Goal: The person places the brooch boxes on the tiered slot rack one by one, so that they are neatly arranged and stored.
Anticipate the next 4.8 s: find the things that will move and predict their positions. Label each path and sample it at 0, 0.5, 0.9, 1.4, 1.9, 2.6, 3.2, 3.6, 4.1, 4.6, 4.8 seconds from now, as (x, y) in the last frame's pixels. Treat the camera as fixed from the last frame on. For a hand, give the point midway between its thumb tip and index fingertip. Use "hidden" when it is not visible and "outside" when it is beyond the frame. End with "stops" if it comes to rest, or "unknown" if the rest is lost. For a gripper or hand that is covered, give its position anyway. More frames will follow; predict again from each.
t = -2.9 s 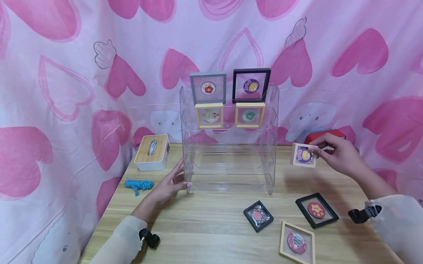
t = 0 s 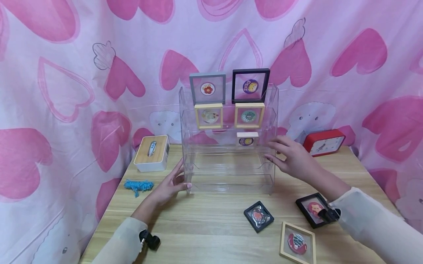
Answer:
small black brooch box with dark badge: (258, 216) (258, 216) (258, 216) (258, 216) (259, 217) (257, 217) (252, 201) (243, 175) (221, 141) (215, 140) (212, 143)
right hand: (267, 154) (259, 179) (255, 193) (256, 204) (257, 208) (257, 210) (256, 195) (250, 172) (226, 139) (218, 138) (215, 140)

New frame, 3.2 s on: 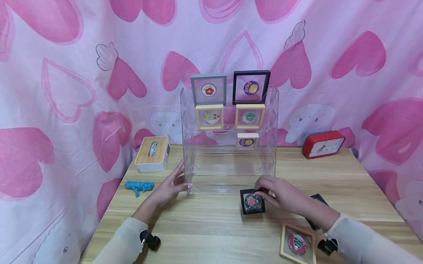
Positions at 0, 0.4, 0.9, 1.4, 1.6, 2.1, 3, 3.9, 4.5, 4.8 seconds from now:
small black brooch box with dark badge: (252, 201) (244, 176) (222, 142) (215, 141) (213, 143) stops
right hand: (257, 195) (250, 172) (227, 140) (219, 139) (216, 140) (214, 140) (238, 141) (286, 162) (309, 190) (313, 199)

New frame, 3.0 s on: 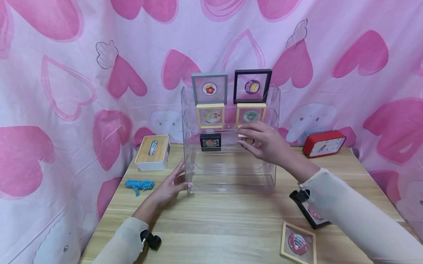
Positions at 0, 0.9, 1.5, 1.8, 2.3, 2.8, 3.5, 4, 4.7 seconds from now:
large black brooch box with red star badge: (314, 213) (314, 213) (314, 213) (314, 213) (323, 214) (322, 212) (311, 188) (288, 172) (257, 153)
right hand: (239, 141) (287, 162) (309, 190) (314, 199) (314, 200) (317, 198) (314, 177) (296, 163) (268, 147)

